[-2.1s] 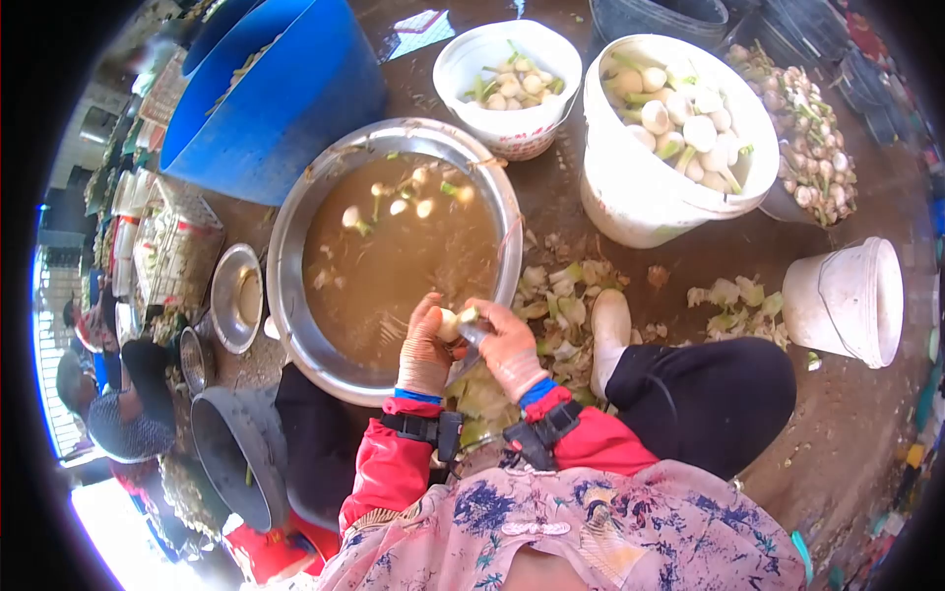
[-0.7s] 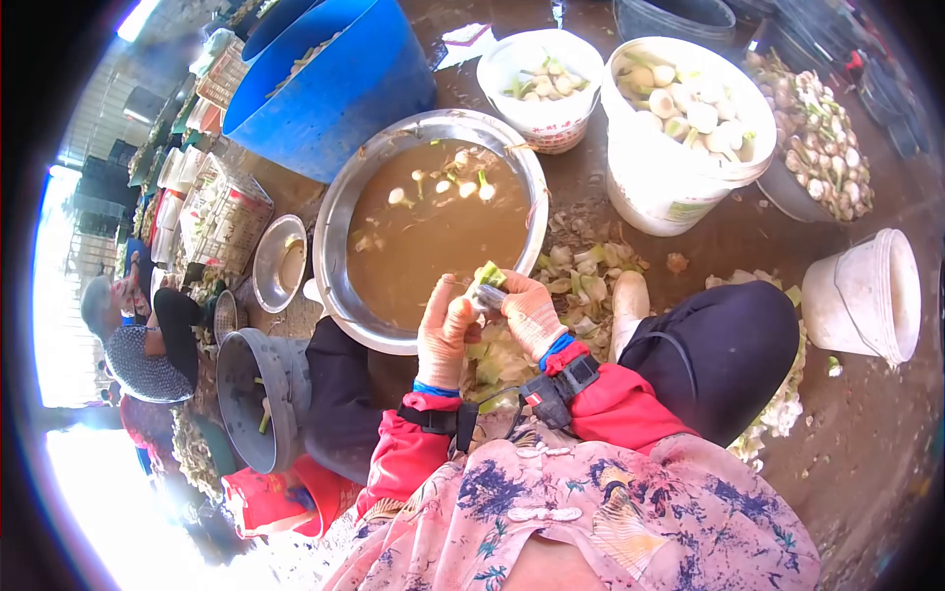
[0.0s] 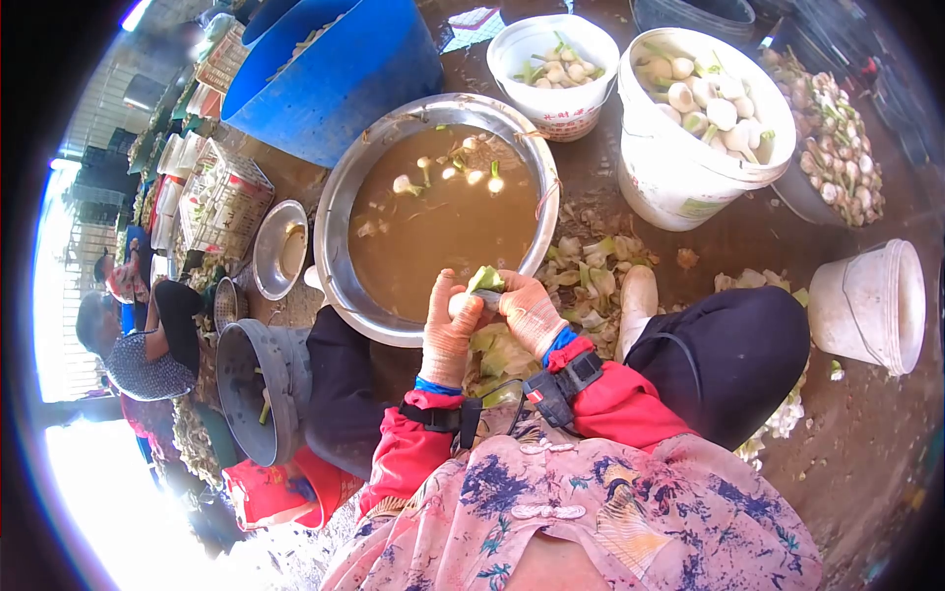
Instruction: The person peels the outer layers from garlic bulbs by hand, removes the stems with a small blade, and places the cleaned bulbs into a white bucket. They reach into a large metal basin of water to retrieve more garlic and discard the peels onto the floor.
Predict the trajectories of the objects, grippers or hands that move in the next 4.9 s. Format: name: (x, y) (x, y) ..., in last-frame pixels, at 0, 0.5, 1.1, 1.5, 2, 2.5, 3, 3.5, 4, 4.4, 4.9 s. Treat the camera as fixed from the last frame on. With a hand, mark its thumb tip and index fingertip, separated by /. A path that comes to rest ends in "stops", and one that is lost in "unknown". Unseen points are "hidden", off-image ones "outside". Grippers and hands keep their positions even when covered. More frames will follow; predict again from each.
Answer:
small metal blade: (489, 298) (497, 286) (489, 329) (497, 311) (530, 287) (485, 321) (505, 301) (527, 279) (748, 69) (810, 45) hidden
garlic bulb with green stem: (464, 304) (458, 307) (465, 337) (467, 317) (427, 318) (460, 326) (417, 322) (543, 266) (742, 90) hidden hidden
left hand: (474, 298)/(457, 274) (444, 324)/(462, 283) (488, 351)/(469, 300) (472, 323)/(451, 292) (401, 315)/(420, 310) (469, 323)/(459, 316) (389, 316)/(415, 312) (485, 289)/(483, 274) (498, 302)/(493, 296) (493, 291)/(491, 295) (493, 290)/(488, 294)
right hand: (489, 299)/(472, 283) (495, 281)/(485, 266) (492, 329)/(465, 301) (492, 307)/(476, 287) (522, 295)/(507, 256) (487, 326)/(472, 294) (527, 362)/(504, 354) (522, 279)/(530, 242) (749, 70)/(746, 48) (792, 42)/(801, 22) (662, 303)/(616, 275)

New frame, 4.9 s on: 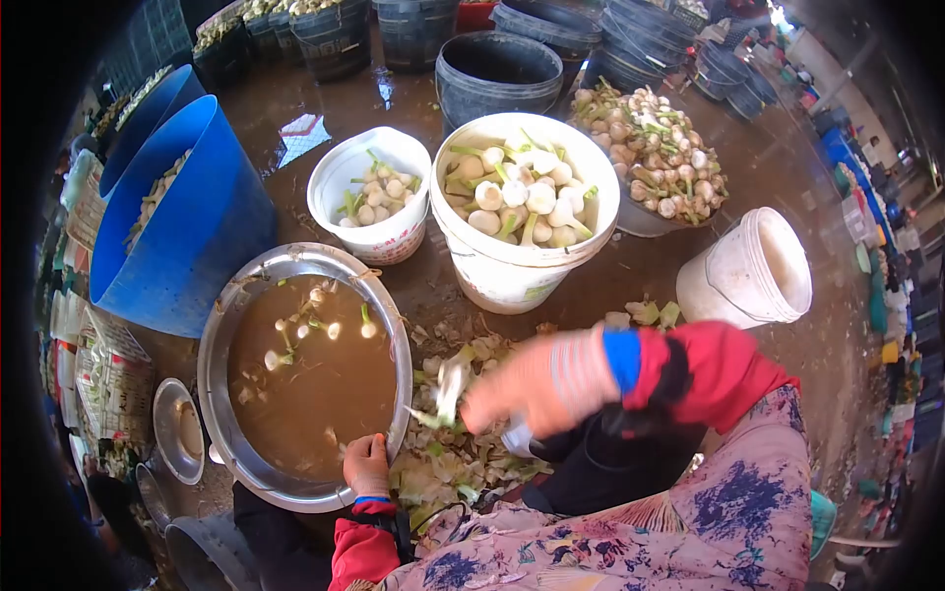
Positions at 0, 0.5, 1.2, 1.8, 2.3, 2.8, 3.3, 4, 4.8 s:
small metal blade: hidden hidden (515, 126) (432, 399) (427, 392) (411, 427) (388, 446) (394, 443) (435, 435)
garlic bulb with green stem: (369, 329) (369, 329) (369, 329) (369, 329) (376, 333) (398, 438) (370, 458) (366, 456) (363, 508)
left hand: (380, 438)/(377, 441) (376, 436)/(376, 440) (378, 437)/(378, 441) (340, 375)/(345, 370) (380, 327)/(380, 317) (416, 449)/(387, 417) (341, 462)/(364, 440) (335, 450)/(364, 445) (346, 506)/(350, 489)
right hand: (522, 435)/(474, 425) (465, 197)/(463, 179) (518, 131)/(489, 107) (429, 405)/(415, 388) (427, 396)/(417, 377) (411, 430)/(396, 401) (397, 448)/(376, 421) (398, 449)/(374, 431) (446, 434)/(431, 425)

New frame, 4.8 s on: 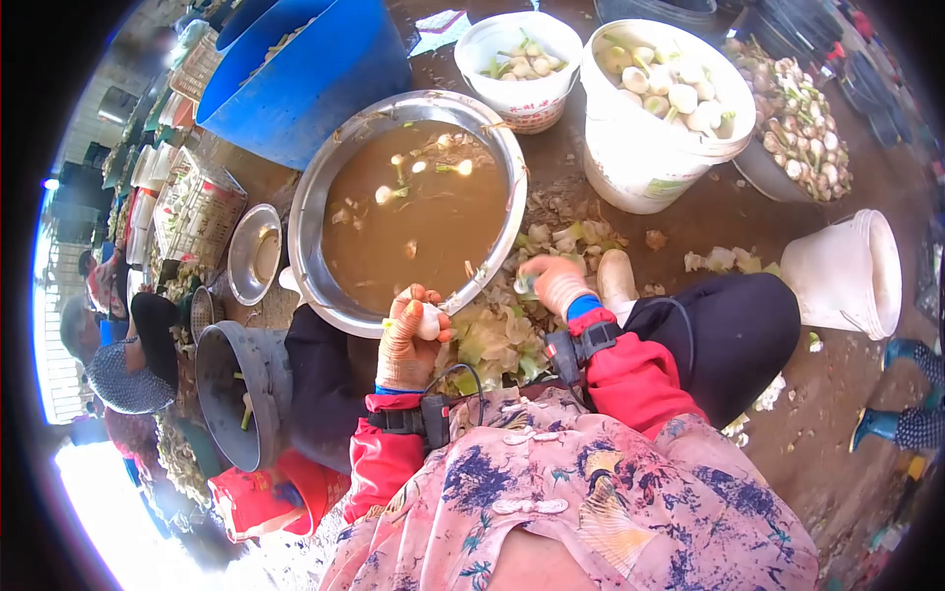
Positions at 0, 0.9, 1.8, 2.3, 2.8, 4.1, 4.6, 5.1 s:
small metal blade: (524, 285) (514, 267) (528, 245) (502, 259) (507, 266) (503, 264) (475, 289) (501, 290)
garlic bulb with green stem: (428, 321) (452, 251) hidden hidden hidden hidden hidden hidden
garlic bulb with green stem: (465, 167) (465, 167) (475, 225) (483, 267) (464, 275) (467, 277) (451, 286) (457, 311)
left hand: (414, 306)/(423, 295) (425, 230)/(448, 234) (484, 168)/(472, 172) (504, 272)/(484, 230) (457, 268)/(464, 252) (435, 257)/(486, 272) (458, 268)/(450, 263) (436, 296)/(458, 279)
right hand: (536, 287)/(523, 275) (515, 272)/(512, 249) (529, 243)/(526, 228) (508, 267)/(501, 239) (499, 267)/(486, 247) (507, 272)/(491, 242) (480, 288)/(465, 270) (511, 294)/(500, 280)

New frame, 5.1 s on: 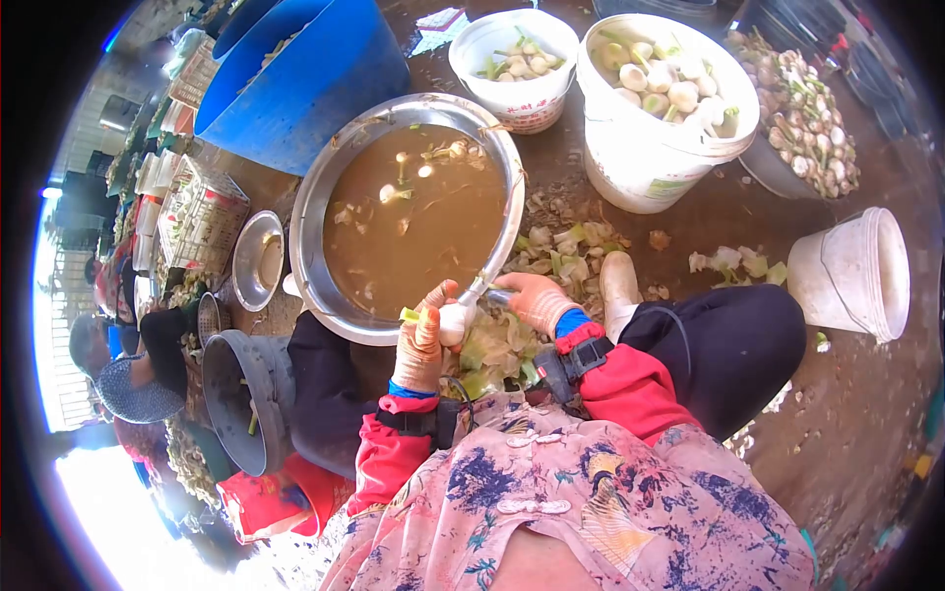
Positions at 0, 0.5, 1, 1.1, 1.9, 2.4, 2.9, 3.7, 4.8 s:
small metal blade: (499, 297) (494, 308) (483, 296) (499, 292) (496, 281) (518, 266) (525, 254) (491, 277) (488, 281)
garlic bulb with green stem: (452, 322) (442, 317) (442, 316) (434, 322) (415, 310) (557, 94) hidden hidden hidden
garlic bulb with green stem: (458, 149) (458, 149) (458, 149) (458, 149) (458, 149) (458, 149) (462, 197) (472, 287) (466, 297)
left hand: (428, 311)/(452, 290) (423, 294)/(439, 299) (418, 293)/(438, 296) (404, 299)/(431, 294) (384, 294)/(410, 286) (475, 118)/(528, 122) (470, 150)/(459, 141) (480, 285)/(472, 252) (452, 295)/(470, 276)
right hand: (509, 302)/(498, 287) (500, 307)/(482, 280) (476, 301)/(473, 274) (502, 288)/(496, 266) (494, 284)/(482, 259) (511, 263)/(505, 251) (522, 254)/(522, 241) (491, 274)/(489, 253) (488, 286)/(475, 265)

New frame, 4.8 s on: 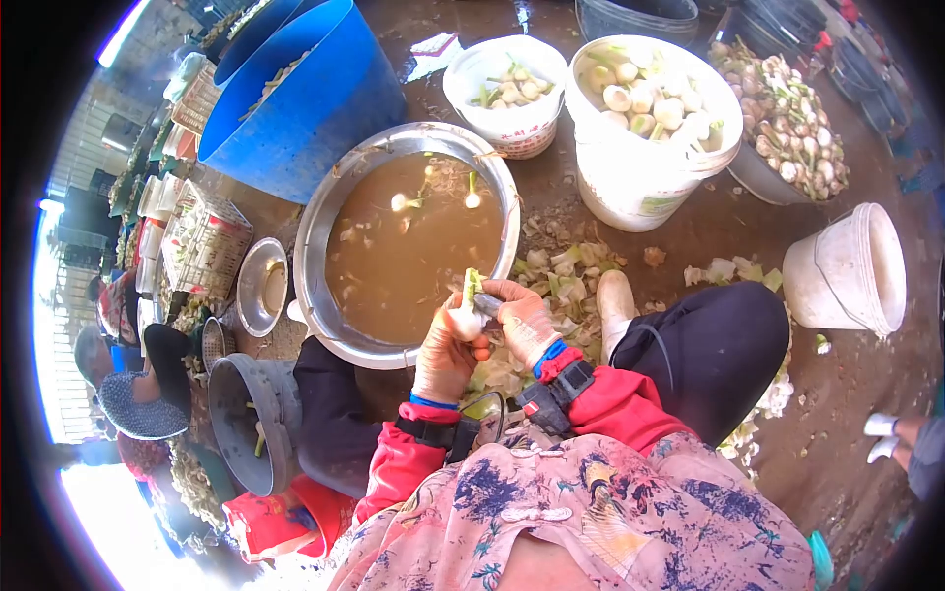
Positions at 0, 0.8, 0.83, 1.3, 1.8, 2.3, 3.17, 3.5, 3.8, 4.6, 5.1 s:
small metal blade: (487, 303) (507, 300) (508, 304) (475, 315) (513, 282) (525, 284) (503, 285) (484, 309) (488, 312) (462, 314) (480, 296)
garlic bulb with green stem: (467, 319) (469, 333) (465, 332) (456, 333) (414, 323) hidden hidden hidden hidden hidden hidden
garlic bulb with green stem: (472, 199) (472, 199) (472, 199) (472, 199) (472, 199) (471, 242) (470, 292) (472, 325) (468, 324) (444, 317) (457, 298)
left hand: (452, 317)/(469, 298) (453, 345)/(473, 316) (451, 344)/(469, 313) (462, 331)/(446, 297) (390, 320)/(415, 315) (464, 141)/(499, 136) (485, 293)/(478, 270) (491, 331)/(465, 294) (473, 321)/(461, 298) (411, 314)/(429, 313) (428, 319)/(411, 316)
right hand: (487, 308)/(474, 288) (507, 299)/(500, 285) (508, 303)/(501, 290) (475, 318)/(458, 297) (508, 273)/(498, 261) (521, 281)/(516, 268) (505, 288)/(500, 260) (476, 309)/(473, 285) (487, 311)/(474, 288) (452, 338)/(442, 305) (489, 301)/(474, 280)

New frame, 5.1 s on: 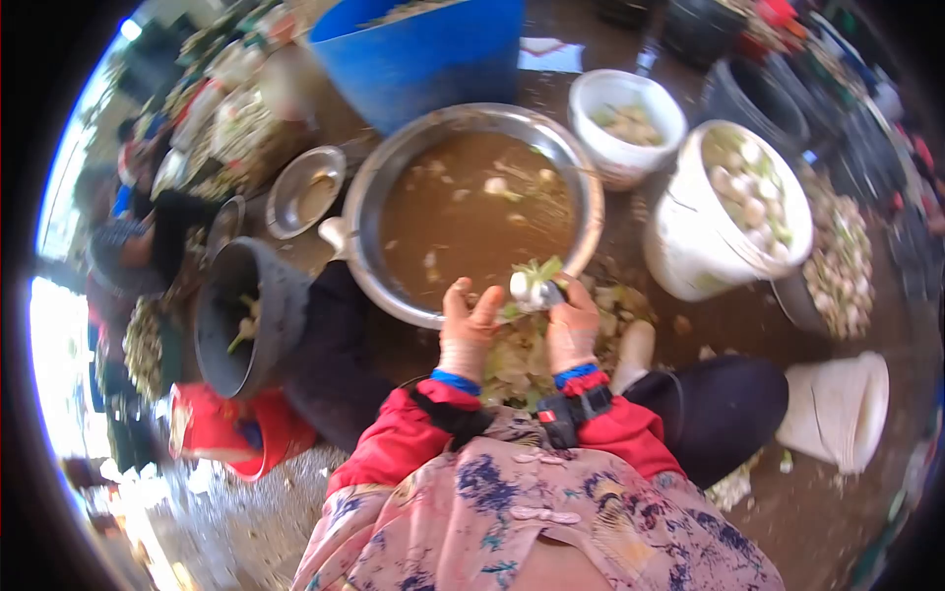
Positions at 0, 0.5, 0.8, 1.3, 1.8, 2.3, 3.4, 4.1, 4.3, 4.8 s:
small metal blade: (551, 293) (551, 302) (604, 294) (544, 310) (600, 297) (608, 296) (548, 302) (547, 298) (559, 297) (571, 287)
garlic bulb with green stem: (523, 285) (525, 298) (544, 324) (539, 322) (525, 278) hidden hidden hidden hidden hidden
garlic bulb with green stem: (546, 176) (546, 176) (546, 176) (546, 176) (546, 176) hidden (520, 307) (520, 304) (529, 299) (539, 286)
left hand: (499, 293)/(474, 283) (504, 284)/(512, 280) (521, 312)/(528, 295) (525, 326)/(523, 308) (501, 268)/(508, 266) (552, 151)/(560, 160) (546, 320)/(539, 270) (536, 307)/(524, 283) (547, 316)/(532, 274) (564, 304)/(542, 268)
right hand: (557, 301)/(551, 276) (546, 303)/(540, 285) (600, 292)/(603, 275) (543, 310)/(542, 289) (597, 297)/(600, 278) (605, 293)/(611, 280) (546, 301)/(546, 277) (547, 301)/(547, 276) (561, 302)/(559, 274) (571, 297)/(571, 268)

